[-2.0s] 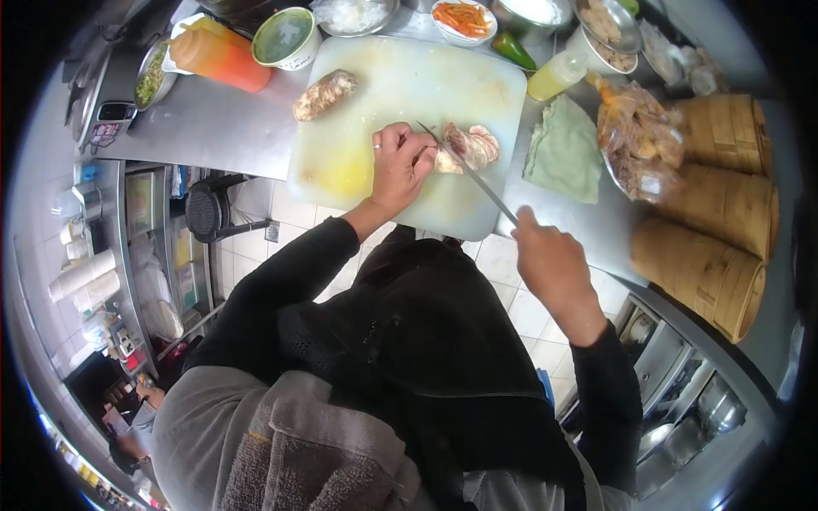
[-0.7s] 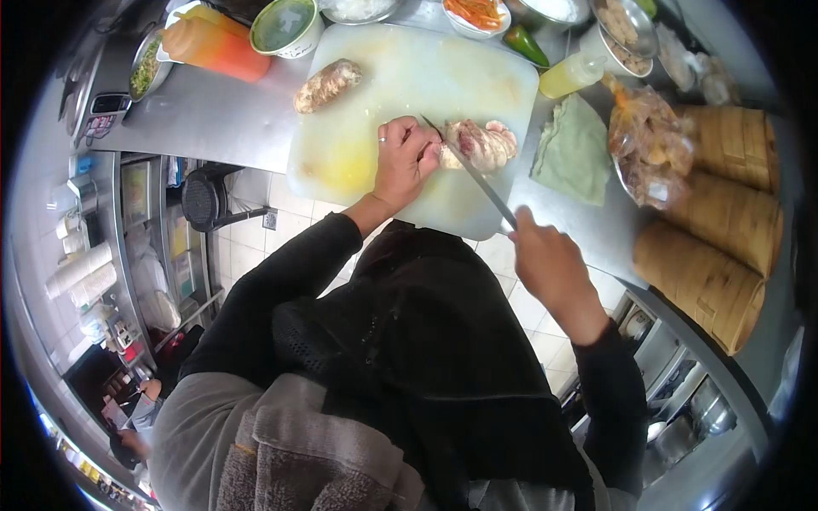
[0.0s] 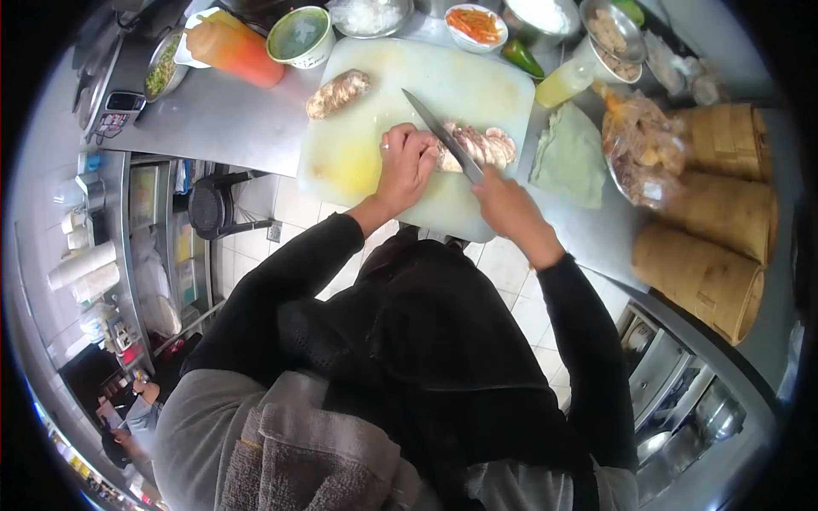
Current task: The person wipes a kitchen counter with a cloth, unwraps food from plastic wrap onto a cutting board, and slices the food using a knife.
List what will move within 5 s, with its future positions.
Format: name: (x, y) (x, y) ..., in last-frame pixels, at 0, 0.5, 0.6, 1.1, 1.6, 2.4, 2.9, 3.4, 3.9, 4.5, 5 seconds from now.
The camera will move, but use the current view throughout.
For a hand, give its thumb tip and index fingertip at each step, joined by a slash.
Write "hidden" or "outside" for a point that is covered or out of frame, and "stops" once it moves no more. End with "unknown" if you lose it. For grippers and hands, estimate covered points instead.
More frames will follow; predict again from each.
long kitchen knife: (455, 148) (463, 170) (458, 162) (438, 135) (478, 190) (418, 123) (476, 185) (442, 153) (461, 176) (434, 155) (457, 173)
left hand: (433, 154)/(433, 142) (434, 152)/(432, 141) (433, 152)/(432, 140) (427, 152)/(425, 140) (423, 156)/(428, 146) (417, 157)/(419, 148) (419, 152)/(418, 144) (417, 152)/(418, 143) (412, 154)/(412, 144) stops
right hand: (480, 189)/(489, 181) (492, 219)/(503, 211) (487, 210)/(497, 201) (460, 175)/(471, 167) (516, 238)/(522, 229) (456, 178)/(463, 160) (516, 232)/(523, 221) (469, 198)/(479, 188) (502, 221)/(510, 211) (462, 198)/(472, 185) (492, 218)/(502, 208)

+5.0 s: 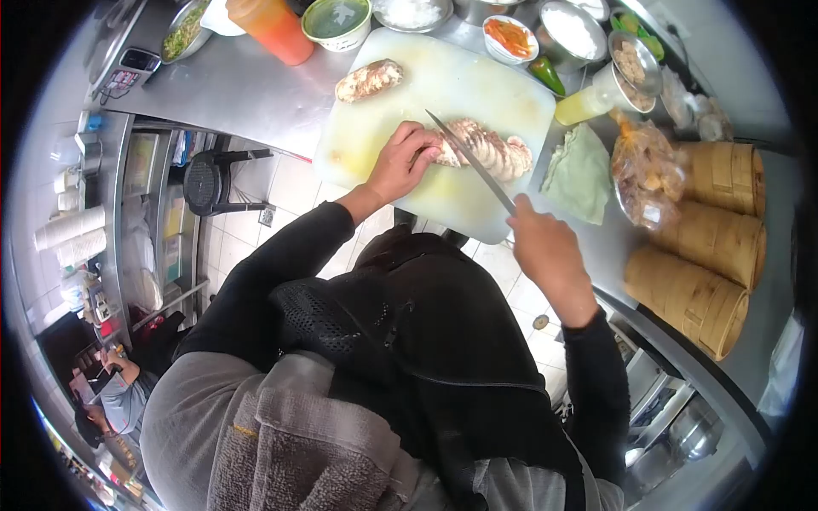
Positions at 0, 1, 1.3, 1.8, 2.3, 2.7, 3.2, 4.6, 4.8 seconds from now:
long kitchen knife: (483, 174) (462, 167) (487, 170) (470, 168) (443, 155) (454, 163) (477, 185) (467, 184) (454, 172)
left hand: (433, 152)/(435, 143) (428, 145)/(432, 137) (427, 144)/(429, 136) (425, 140)/(427, 132) (425, 140)/(427, 134) (422, 150)/(422, 143) (422, 147)/(423, 140) stops
right hand: (512, 220)/(521, 212) (483, 207)/(494, 200) (513, 218)/(523, 215) (502, 210)/(513, 205) (459, 197)/(470, 188) (478, 204)/(485, 197) (514, 227)/(523, 223) (498, 224)/(509, 219) (478, 212)/(488, 206)

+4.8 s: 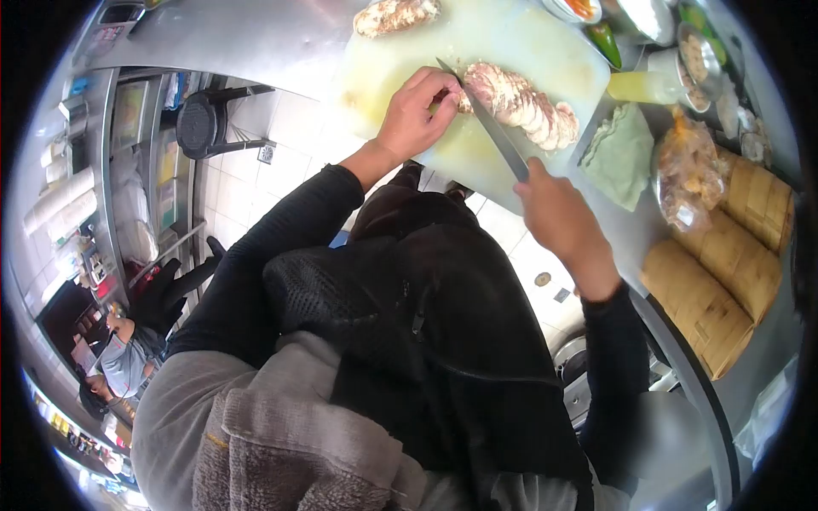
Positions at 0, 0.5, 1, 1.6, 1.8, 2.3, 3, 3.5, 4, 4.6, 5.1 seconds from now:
long kitchen knife: (496, 134) (514, 152) (498, 141) (515, 156) (516, 157) (481, 131) (618, 224) (511, 207) (481, 137) (497, 168) (476, 130)
cooked meat roll: (514, 102) (514, 104) (513, 103) (513, 104) (512, 104) (512, 104) (533, 113) (519, 101) stops
cooked meat roll: (395, 15) (395, 15) (395, 15) (395, 15) (395, 15) (395, 15) (395, 15) (402, 11) (413, 116) (426, 114) (428, 116)
left hand: (454, 97)/(455, 91) (449, 100)/(452, 93) (452, 97)/(451, 89) (447, 99)/(448, 93) (446, 100)/(447, 94) (445, 99)/(445, 89) (504, 141)/(517, 84) (408, 40)/outside (416, 137)/(422, 108) (427, 113)/(431, 104) (424, 112)/(424, 103)
right hand: (519, 186)/(531, 180) (545, 203)/(557, 194) (528, 194)/(540, 194) (547, 210)/(560, 204) (548, 209)/(559, 204) (500, 179)/(511, 172) (593, 271)/(595, 267) (545, 249)/(548, 239) (508, 177)/(513, 171) (537, 228)/(542, 221) (517, 195)/(523, 187)

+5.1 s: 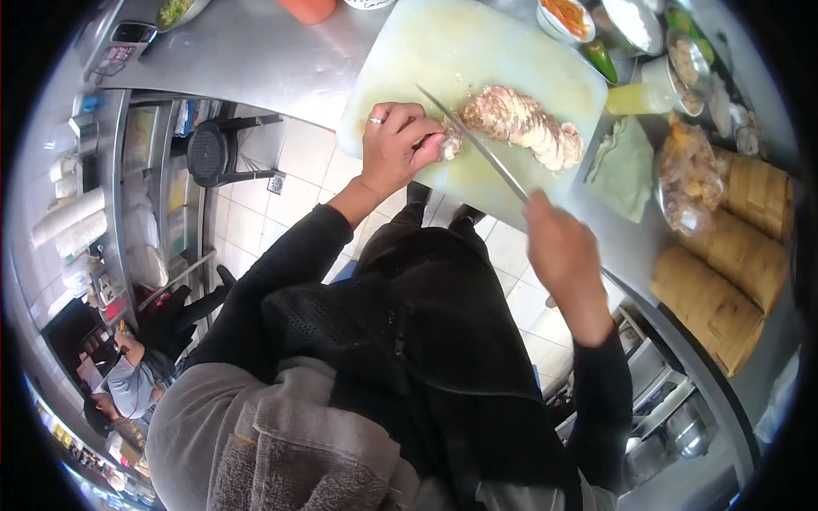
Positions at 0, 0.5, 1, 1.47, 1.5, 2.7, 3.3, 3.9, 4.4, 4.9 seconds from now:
long kitchen knife: (487, 153) (452, 124) (443, 120) (464, 150) (456, 140) (459, 151) (474, 178) (425, 119) (461, 175) (441, 143)
cooked meat roll: (441, 142) (440, 139) (440, 135) (441, 127) (441, 126) (439, 124) (439, 124) (437, 123) stops
left hand: (438, 138)/(438, 129) (434, 136)/(434, 128) (431, 137)/(431, 126) (428, 134)/(427, 122) (428, 133)/(427, 122) (420, 131)/(420, 122) (420, 134)/(414, 122) (411, 131)/(410, 117) (409, 138)/(407, 125) (406, 133)/(405, 119)
right hand: (529, 213)/(534, 206) (490, 177)/(496, 170) (473, 174)/(480, 166) (501, 207)/(508, 197) (490, 197)/(498, 189) (494, 208)/(504, 199) (515, 235)/(525, 228) (455, 163)/(466, 155) (506, 234)/(515, 230) (478, 193)/(489, 185)

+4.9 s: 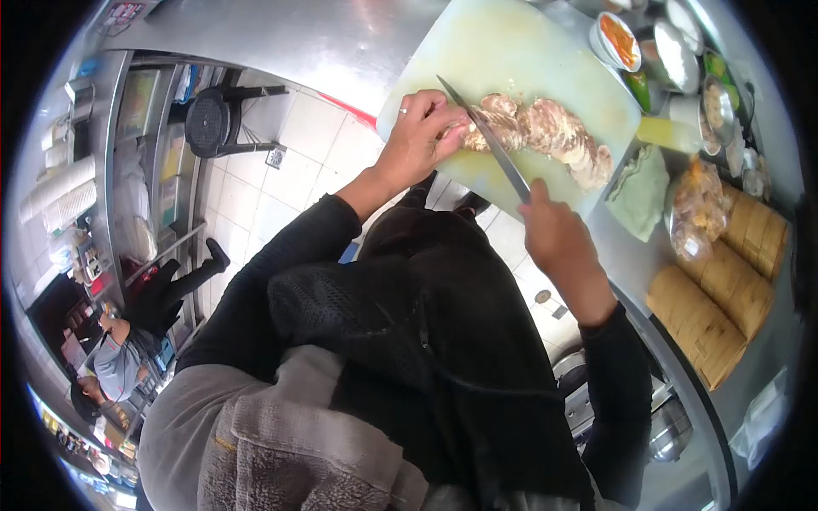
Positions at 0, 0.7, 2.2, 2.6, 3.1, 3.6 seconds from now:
long kitchen knife: (496, 151) (513, 179) (499, 165) (475, 128) (492, 135) (476, 136)
left hand: (460, 134)/(461, 119) (456, 132)/(456, 121) (448, 119)/(448, 107) (444, 116)/(444, 101) (440, 113)/(437, 104) (439, 109)/(436, 98)
right hand: (526, 206)/(536, 200) (548, 238)/(558, 234) (541, 235)/(543, 221) (501, 184)/(511, 179) (524, 195)/(535, 189) (514, 193)/(521, 186)

